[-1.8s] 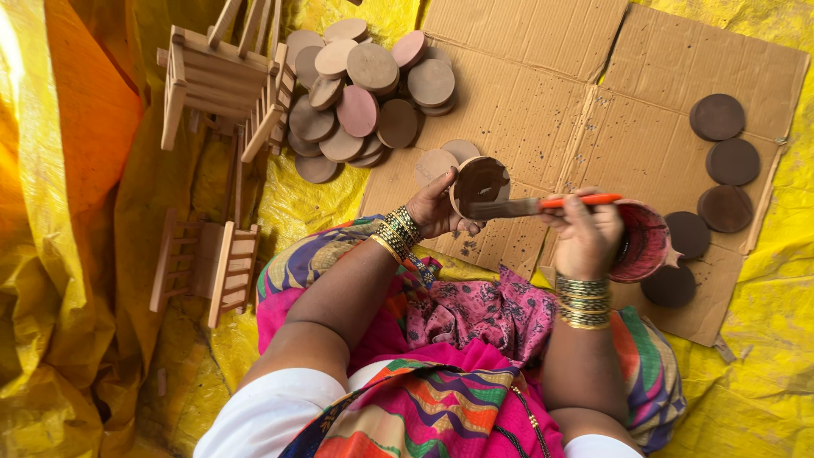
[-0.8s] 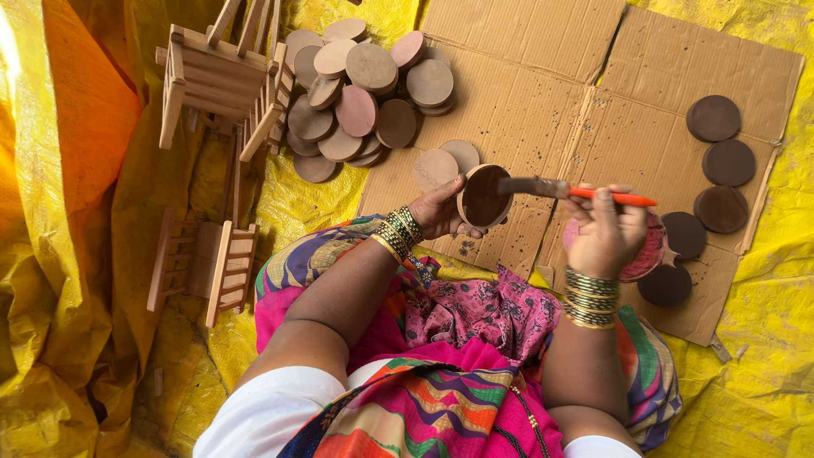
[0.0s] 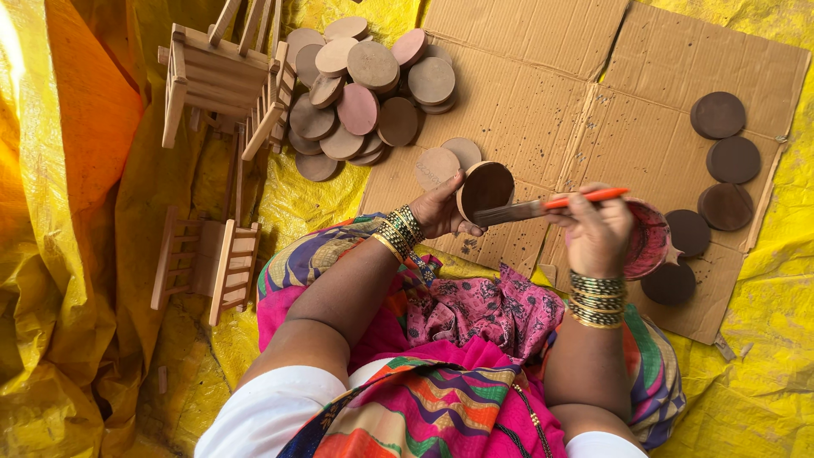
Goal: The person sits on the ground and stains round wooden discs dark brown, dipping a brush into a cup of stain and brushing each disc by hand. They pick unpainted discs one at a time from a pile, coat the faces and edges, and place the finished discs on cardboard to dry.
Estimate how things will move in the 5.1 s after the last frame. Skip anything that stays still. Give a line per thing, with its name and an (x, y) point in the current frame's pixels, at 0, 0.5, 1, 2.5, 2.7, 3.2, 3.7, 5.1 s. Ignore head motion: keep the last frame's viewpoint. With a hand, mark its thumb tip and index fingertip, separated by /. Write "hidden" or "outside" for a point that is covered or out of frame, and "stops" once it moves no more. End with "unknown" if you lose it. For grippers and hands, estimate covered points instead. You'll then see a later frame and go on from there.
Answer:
orange-handled paintbrush: (548, 205) (542, 205) (561, 206) (601, 194) (575, 199) (571, 195) stops
left hand: (458, 170)/(495, 183) (460, 173)/(496, 186) (456, 167)/(493, 181) (454, 167)/(494, 184) (459, 170)/(497, 184) (463, 175)/(497, 189) (459, 174)/(495, 187) (492, 223)/(491, 156)
right hand: (579, 195)/(583, 189) (575, 196)/(576, 190) (590, 196)/(595, 189) (631, 195)/(645, 189) (609, 201)/(622, 192) (604, 197)/(613, 189) (597, 192)/(603, 185) (604, 188)/(609, 184)

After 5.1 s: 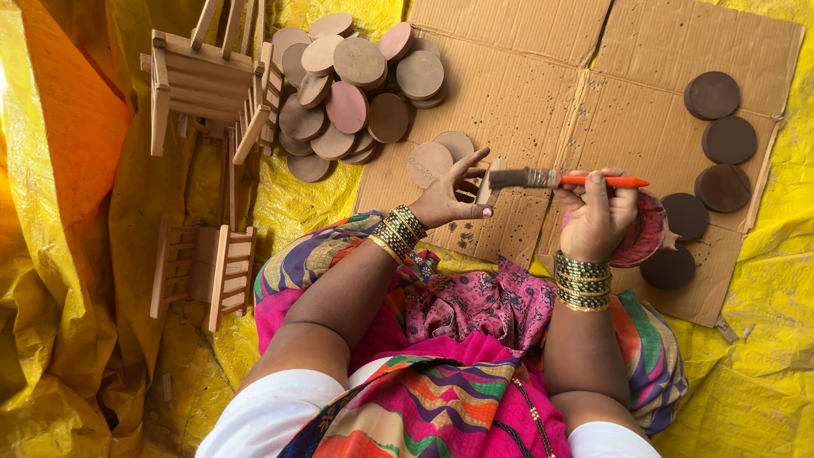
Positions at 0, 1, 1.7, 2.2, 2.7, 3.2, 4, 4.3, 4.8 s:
orange-handled paintbrush: (566, 179) (551, 192) (553, 188) (571, 185) (572, 189) (570, 189) (574, 200) (537, 201) (545, 200)
right hand: (599, 175)/(603, 171) (571, 203)/(585, 195) (571, 198)/(586, 190) (587, 194)/(603, 190) (587, 202)/(599, 197) (585, 198)/(593, 199) (590, 211)/(604, 204) (552, 214)/(564, 207) (566, 210)/(580, 201)

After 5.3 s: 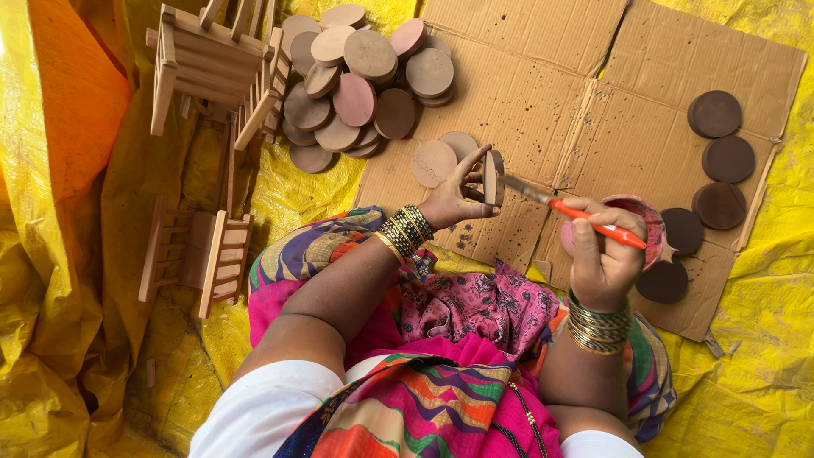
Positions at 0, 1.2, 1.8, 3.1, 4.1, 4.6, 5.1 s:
round wooden disc: (493, 179) (482, 163) (472, 168) (467, 163) (463, 162) stops
orange-handled paintbrush: (562, 207) (542, 209) (528, 206) (524, 205) (505, 208) stops
left hand: (495, 213)/(484, 143) (487, 195)/(470, 137) (472, 167)/(464, 149) (463, 160)/(454, 144) (463, 161)/(448, 144) (453, 152)/(455, 148) (436, 142)/(469, 151)
right hand: (578, 221)/(593, 215) (558, 220)/(572, 214) (543, 220)/(555, 216) (532, 219)/(542, 216) (510, 221)/(516, 219) (511, 220)/(516, 217) (518, 220)/(525, 216)

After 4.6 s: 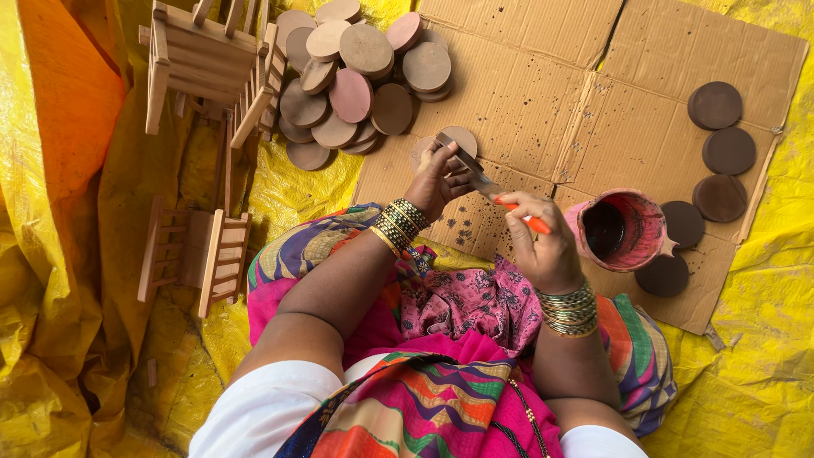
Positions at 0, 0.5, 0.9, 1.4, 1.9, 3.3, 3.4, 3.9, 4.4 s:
round wooden disc: (459, 153) (461, 152) (461, 154) (458, 149) (452, 147) (468, 163) (467, 166) (477, 167) (477, 156)
orange-handled paintbrush: (502, 200) (505, 199) (495, 201) (497, 200) (507, 199) (564, 183) (568, 182) (545, 187) (556, 180)
left hand: (451, 147)/(454, 143) (434, 137)/(467, 146) (434, 138)/(470, 149) (429, 134)/(473, 148) (417, 130)/(478, 146) (458, 162)/(475, 139) (468, 169)/(477, 142) (484, 181)/(493, 158) (480, 171)/(484, 148)
right hand: (510, 215)/(516, 212) (517, 215)/(524, 211) (506, 220)/(512, 218) (508, 218)/(515, 215) (518, 221)/(526, 218) (575, 200)/(589, 197) (579, 196)/(592, 197) (566, 200)/(580, 197) (577, 187)/(588, 184)

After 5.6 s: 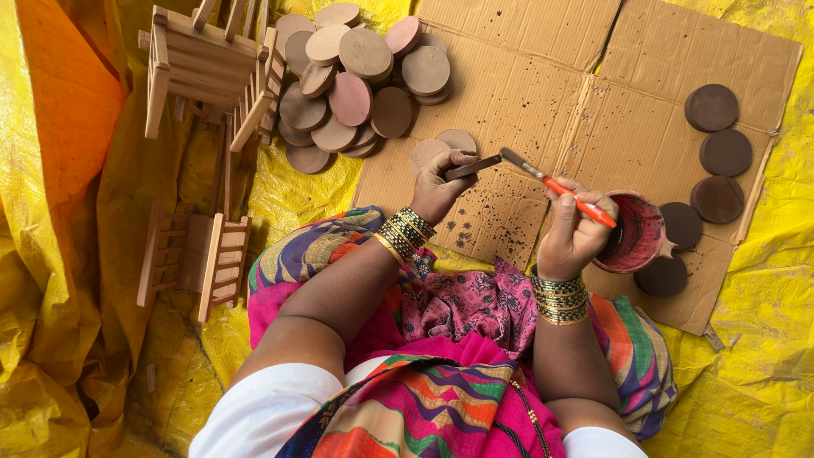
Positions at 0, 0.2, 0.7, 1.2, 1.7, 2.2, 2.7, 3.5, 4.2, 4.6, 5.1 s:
orange-handled paintbrush: (553, 184) (521, 198) (516, 201) (544, 188) (504, 202) (487, 208) (553, 183) (526, 198) (509, 195) (522, 192) (505, 205)
left hand: (474, 177)/(474, 164) (470, 175)/(469, 161) (466, 173)/(464, 159) (468, 173)/(467, 157) (464, 169)/(464, 154) (464, 170)/(464, 155) (467, 165)/(465, 150) (456, 141)/(465, 139) (436, 137)/(483, 146) (440, 138)/(488, 147) (441, 136)/(488, 140)
right hand: (567, 197)/(582, 195) (538, 217)/(553, 216) (533, 221)/(548, 220) (553, 201)/(567, 200) (509, 224)/(522, 223) (493, 228)/(503, 230) (573, 194)/(583, 193) (553, 210)/(560, 207) (526, 209)/(538, 204) (535, 206)/(547, 203) (519, 219)/(526, 215)

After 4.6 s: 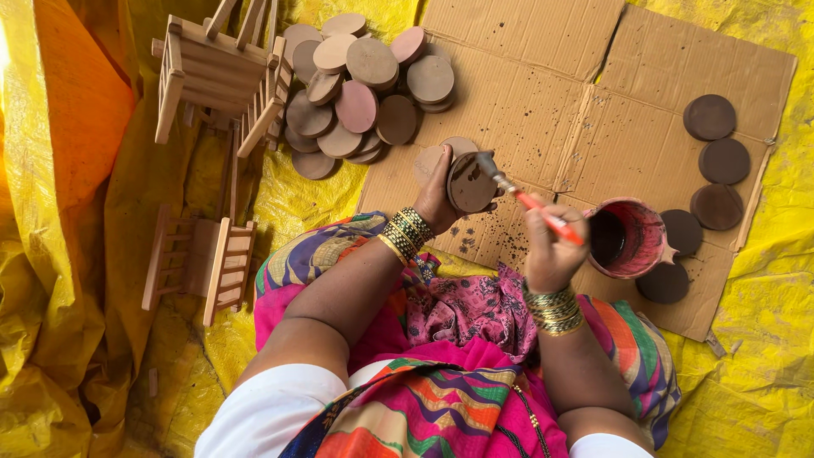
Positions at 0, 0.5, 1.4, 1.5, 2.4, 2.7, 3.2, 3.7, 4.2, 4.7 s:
round wooden disc: (472, 182) (471, 179) (461, 169) (458, 166) (455, 161) (459, 165) (464, 169) (472, 179) (470, 178) (457, 163)
orange-handled paintbrush: (525, 198) (508, 212) (493, 223) (509, 213) (519, 214) (523, 203) (495, 223) (496, 216) (500, 214) (506, 217)
left hand: (443, 145)/(491, 154) (445, 144)/(491, 147) (428, 135)/(481, 136) (425, 134)/(478, 134) (417, 131)/(471, 127) (422, 133)/(476, 132) (428, 133)/(484, 135) (446, 139)/(496, 151) (445, 138)/(496, 151) (426, 130)/(479, 134)
right hand: (538, 213)/(550, 209) (522, 225)/(529, 221) (510, 234)/(519, 231) (520, 226)/(528, 226) (525, 229)/(534, 227) (524, 223)/(532, 222) (507, 235)/(516, 234) (502, 235)/(512, 233) (511, 231)/(525, 231) (516, 231)/(526, 232)

